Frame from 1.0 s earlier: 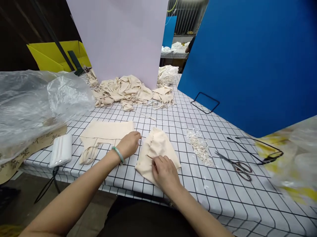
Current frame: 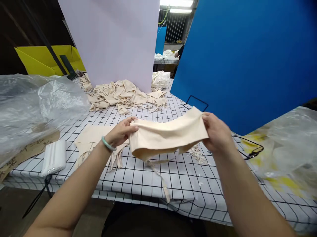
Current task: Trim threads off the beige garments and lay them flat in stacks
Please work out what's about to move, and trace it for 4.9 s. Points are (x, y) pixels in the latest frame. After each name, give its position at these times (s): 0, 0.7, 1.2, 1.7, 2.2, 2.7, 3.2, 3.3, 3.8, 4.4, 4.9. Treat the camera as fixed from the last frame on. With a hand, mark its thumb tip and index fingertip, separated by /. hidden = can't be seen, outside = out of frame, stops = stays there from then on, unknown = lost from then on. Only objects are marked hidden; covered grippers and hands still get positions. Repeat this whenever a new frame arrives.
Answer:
beige strappy camisole top: (168, 136) (159, 133) (160, 132) (160, 131) (162, 129) (161, 121) (161, 124) (161, 125) (158, 128) stops
left hand: (139, 129)/(138, 122) (137, 135)/(142, 135) (168, 146)/(175, 148) (177, 152)/(181, 151) (178, 150)/(181, 152) (178, 123)/(180, 127) (179, 131)/(176, 134) (180, 133)/(177, 137) (167, 139)/(172, 138) (167, 139)/(171, 138) (167, 133)/(170, 135)
right hand: (201, 118)/(199, 117) (183, 137)/(180, 136) (182, 156)/(179, 156) (188, 157)/(184, 154) (206, 133)/(206, 130) (183, 127)/(182, 127) (177, 137)/(179, 140) (177, 138)/(178, 140) (176, 134)/(177, 141) (170, 135)/(172, 139) (167, 133)/(169, 136)

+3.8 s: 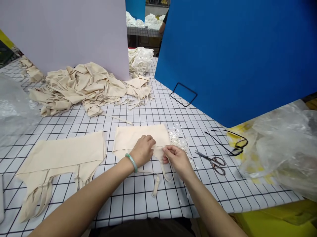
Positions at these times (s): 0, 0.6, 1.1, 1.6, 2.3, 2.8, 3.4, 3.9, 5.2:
beige strappy camisole top: (140, 136) (139, 136) (139, 134) (138, 135) (141, 140) (143, 140) (143, 143) (136, 149) (137, 144)
left hand: (152, 149)/(157, 146) (151, 146)/(155, 145) (151, 140)/(154, 142) (151, 140)/(155, 142) (157, 141)/(158, 130) (134, 149)/(138, 136) (117, 158)/(124, 157) (125, 173)/(129, 171) (129, 163)/(130, 166)
right hand: (161, 146)/(163, 151) (154, 144)/(158, 147) (151, 142)/(153, 145) (152, 141)/(154, 143) (166, 169)/(164, 165) (162, 150)/(162, 140) (130, 175)/(129, 177) (116, 193)/(114, 181) (132, 166)/(135, 176)

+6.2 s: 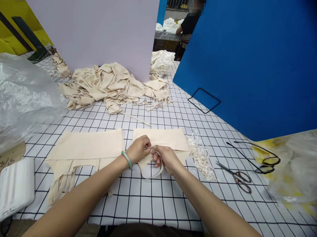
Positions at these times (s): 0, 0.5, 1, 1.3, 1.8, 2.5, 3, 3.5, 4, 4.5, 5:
beige strappy camisole top: (160, 140) (160, 140) (161, 143) (159, 143) (161, 142) (56, 176) (88, 155) (91, 150) (92, 151) (88, 156) (82, 153)
beige strappy camisole top: hidden hidden hidden hidden hidden hidden (152, 94) (152, 94) (152, 94) (152, 94) (154, 88)
left hand: (149, 148)/(149, 150) (149, 148)/(149, 150) (149, 150)/(151, 151) (141, 133)/(139, 132) (140, 137)/(137, 136) outside (62, 149)/(57, 148) (72, 143)/(73, 135) (95, 145)/(95, 132) (106, 151)/(107, 137) (134, 128)/(135, 125)
right hand: (155, 150)/(153, 152) (153, 149)/(151, 152) (157, 162)/(154, 172) (187, 142)/(184, 141) (182, 133)/(186, 132) (133, 154)/(138, 135) (111, 142)/(115, 140) (107, 141)/(106, 129) (101, 163)/(105, 159) (104, 204)/(97, 208) (148, 114)/(146, 112)

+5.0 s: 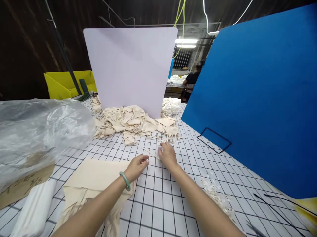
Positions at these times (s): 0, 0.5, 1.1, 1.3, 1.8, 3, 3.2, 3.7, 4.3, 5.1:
beige strappy camisole top: (167, 125) (169, 126) (163, 162) (161, 167) (178, 196) (161, 186) (160, 192) (173, 198) (161, 186) (164, 182)
left hand: (148, 160)/(149, 157) (160, 143)/(158, 143) (164, 176)/(157, 166) (159, 162)/(156, 148) (160, 180)/(156, 171) (127, 188)/(135, 183) (137, 183)/(134, 179) (141, 176)/(142, 175) (160, 192)/(161, 176) (173, 202)/(178, 195)
right hand: (161, 147)/(160, 145) (165, 145)/(166, 149) (170, 158)/(169, 155) (167, 149)/(167, 149) (227, 164)/(220, 163) (193, 190)/(185, 178) (195, 189)/(194, 185) (194, 179)/(198, 178) (188, 187)/(188, 178) (221, 219)/(209, 216)

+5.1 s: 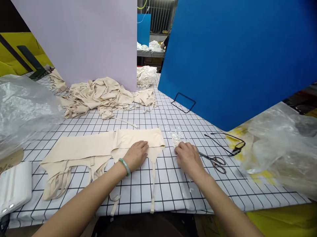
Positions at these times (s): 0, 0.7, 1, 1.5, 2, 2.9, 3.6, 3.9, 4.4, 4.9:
left hand: (147, 152)/(151, 147) (150, 152)/(153, 152) (150, 168)/(155, 169) (152, 169)/(156, 166) (155, 168)/(158, 169) (150, 160)/(148, 162) (149, 145)/(152, 147) (151, 144)/(153, 146) stops
right hand: (178, 153)/(171, 154) (168, 170)/(166, 170) (153, 179)/(158, 185) (168, 192)/(167, 191) (178, 180)/(168, 175) (149, 162)/(151, 173) (157, 151)/(155, 154) (155, 147)/(154, 149) stops

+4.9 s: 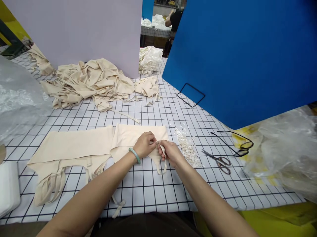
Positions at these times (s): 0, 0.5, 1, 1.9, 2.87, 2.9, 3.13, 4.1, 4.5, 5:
beige strappy camisole top: (139, 136) (139, 137) (139, 137) (139, 137) (139, 137) (139, 138) (140, 138) (141, 146) (137, 149) (129, 150)
left hand: (156, 142)/(156, 145) (154, 143)/(155, 145) (156, 143)/(155, 146) (155, 143)/(155, 145) (154, 150)/(158, 148) (154, 149)/(158, 148) (153, 138)/(157, 136) (109, 174)/(118, 173) (117, 183)/(119, 183) (130, 159)/(133, 162)
right hand: (160, 145)/(159, 147) (160, 145)/(159, 148) (159, 145)/(160, 149) (160, 143)/(160, 148) (161, 157)/(165, 168) (162, 160)/(167, 171) (172, 147)/(174, 154) (113, 209)/(118, 203) (129, 174)/(130, 170) (135, 153)/(138, 150)

